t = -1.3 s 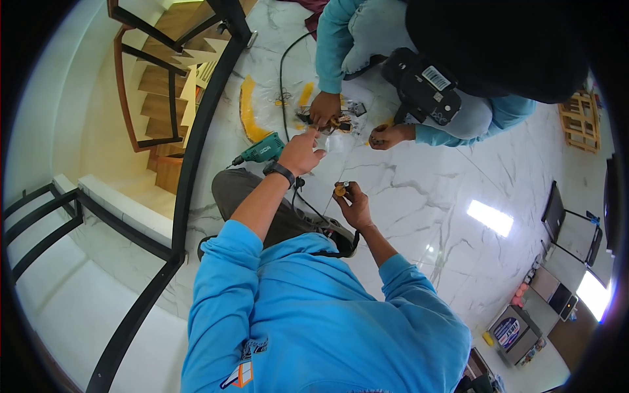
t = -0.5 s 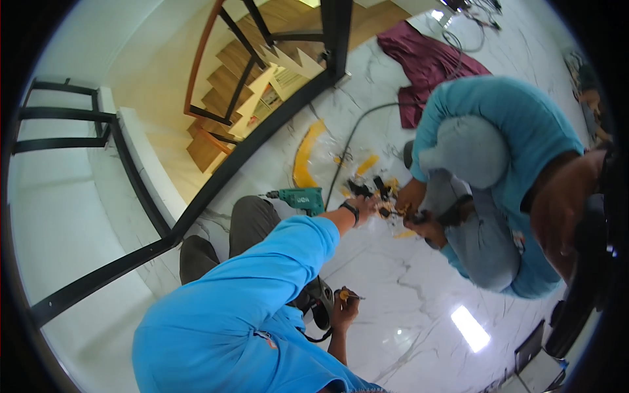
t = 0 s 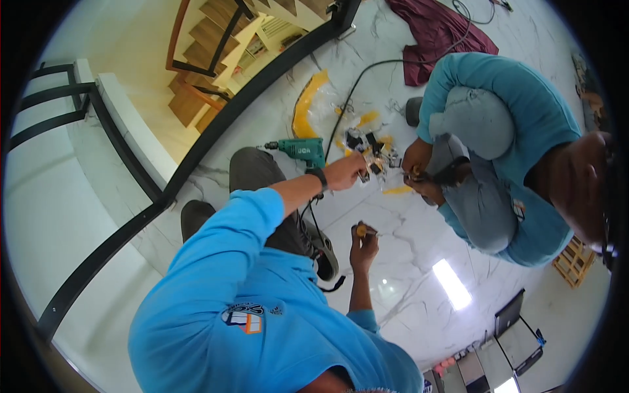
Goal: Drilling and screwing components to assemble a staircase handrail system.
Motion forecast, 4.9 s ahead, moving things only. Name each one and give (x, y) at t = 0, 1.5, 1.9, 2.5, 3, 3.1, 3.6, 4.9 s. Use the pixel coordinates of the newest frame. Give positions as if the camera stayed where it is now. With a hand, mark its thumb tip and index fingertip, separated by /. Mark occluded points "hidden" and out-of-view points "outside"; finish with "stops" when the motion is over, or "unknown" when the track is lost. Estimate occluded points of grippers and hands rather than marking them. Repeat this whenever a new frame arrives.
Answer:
black and yellow screwdriver: (362, 231) (199, 252) (200, 252) (177, 204) (169, 196) (168, 195) (169, 189) (164, 188)
chrome glass clamp: (364, 176) (145, 281) (146, 283) (158, 217) (153, 212) stops
left hand: (353, 177)/(361, 173) (148, 284)/(133, 269) (148, 288)/(135, 271) (152, 212)/(156, 210) (151, 212)/(152, 207) (150, 212)/(151, 208) (149, 212)/(149, 208) (156, 200)/(157, 195)
right hand: (355, 232)/(363, 226) (207, 257)/(198, 248) (208, 258)/(200, 248) (182, 207)/(179, 197) (172, 197)/(169, 188) (172, 196)/(168, 188) (168, 192)/(174, 185) (165, 184)/(166, 179)

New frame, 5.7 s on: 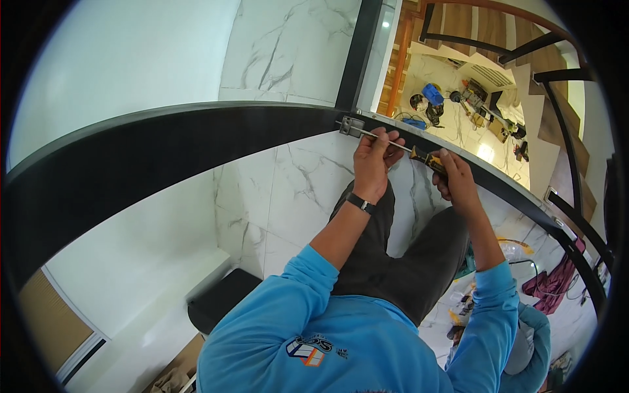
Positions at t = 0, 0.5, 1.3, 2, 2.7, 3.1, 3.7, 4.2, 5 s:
left hand: (385, 135)/(385, 133) (384, 135)/(385, 133) (386, 135)/(386, 132) (384, 134)/(384, 133) (357, 129)/(358, 134) (336, 125)/(349, 119) (352, 128)/(364, 125) (382, 135)/(384, 133) (380, 133)/(381, 132)
right hand: (437, 163)/(434, 161) (440, 156)/(435, 151) (435, 158)/(432, 160) (434, 162)/(433, 158) (427, 156)/(430, 158) (417, 157)/(425, 159) (410, 158)/(417, 166) (428, 162)/(424, 158) (432, 158)/(434, 154)

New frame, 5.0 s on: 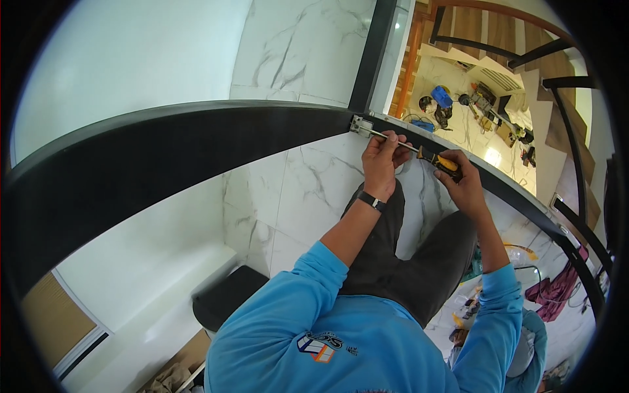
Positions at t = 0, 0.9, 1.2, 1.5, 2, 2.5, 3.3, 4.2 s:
left hand: (393, 136)/(393, 135) (374, 134)/(376, 136) (353, 126)/(366, 118) (350, 127)/(363, 118) (357, 126)/(362, 117) (358, 126)/(362, 119) stops
right hand: (443, 163)/(445, 158) (435, 164)/(430, 167) (427, 160)/(430, 160) (426, 157)/(433, 155) (417, 164)/(422, 170) (422, 157)/(420, 164) (419, 161)/(427, 154) (420, 165)/(421, 164)

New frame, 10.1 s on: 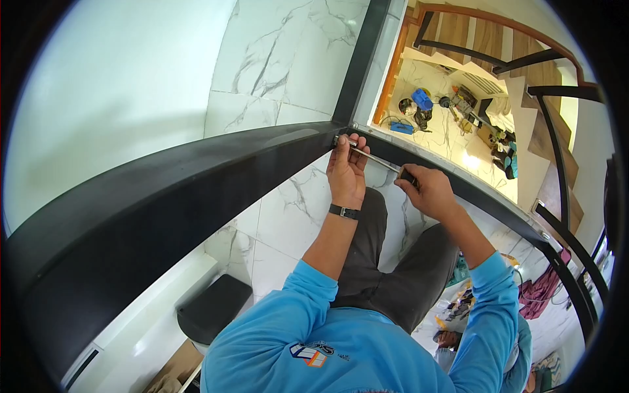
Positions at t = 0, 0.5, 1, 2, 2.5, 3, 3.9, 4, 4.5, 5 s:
black and yellow screwdriver: (398, 171) (401, 169) (401, 169) (401, 169) (399, 169) (401, 166) (387, 158) (387, 159) (386, 154) (421, 201)
left hand: (341, 139)/(348, 138) (341, 142)/(347, 137) (336, 143)/(345, 136) (337, 143)/(346, 134) (335, 143)/(346, 134) (323, 178)/(327, 171) (327, 144)/(315, 132) (325, 141)/(315, 130) (316, 137)/(309, 130) (318, 139)/(306, 131)
right hand: (400, 181)/(408, 168) (403, 176)/(409, 170) (400, 175)/(404, 178) (400, 175)/(409, 173) (400, 166)/(404, 184) (403, 174)/(410, 171) (387, 171)/(391, 173) (386, 175)/(392, 171) (389, 170)/(392, 168) (421, 212)/(418, 211)

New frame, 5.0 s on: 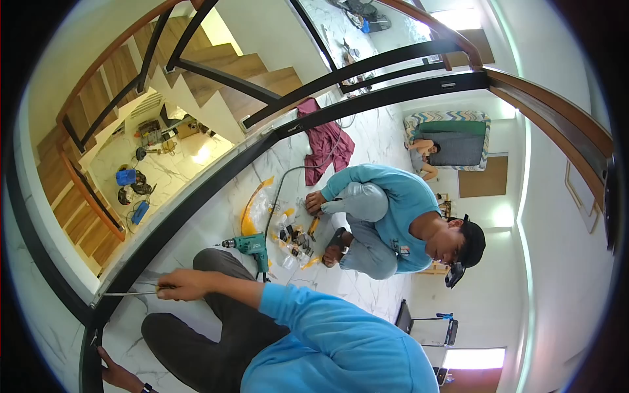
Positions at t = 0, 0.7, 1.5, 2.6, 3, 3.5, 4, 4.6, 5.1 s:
black and yellow screwdriver: (155, 292) (221, 254) (275, 149) (269, 150) stops
left hand: (97, 348)/(92, 350) (195, 321)/(179, 308) (273, 160)/(268, 152) (269, 159)/(268, 148) (271, 159)/(267, 150) (268, 161)/(266, 151) (269, 161)/(269, 148) (272, 162)/(273, 149) (270, 153)/(264, 149)
right hand: (162, 298)/(166, 295) (227, 262)/(213, 262) (303, 131)/(290, 133) (292, 134)/(290, 132) (292, 134)/(289, 133) (289, 134)/(287, 132) (289, 134)/(287, 132) (289, 135)/(287, 132) (299, 129)/(290, 131)

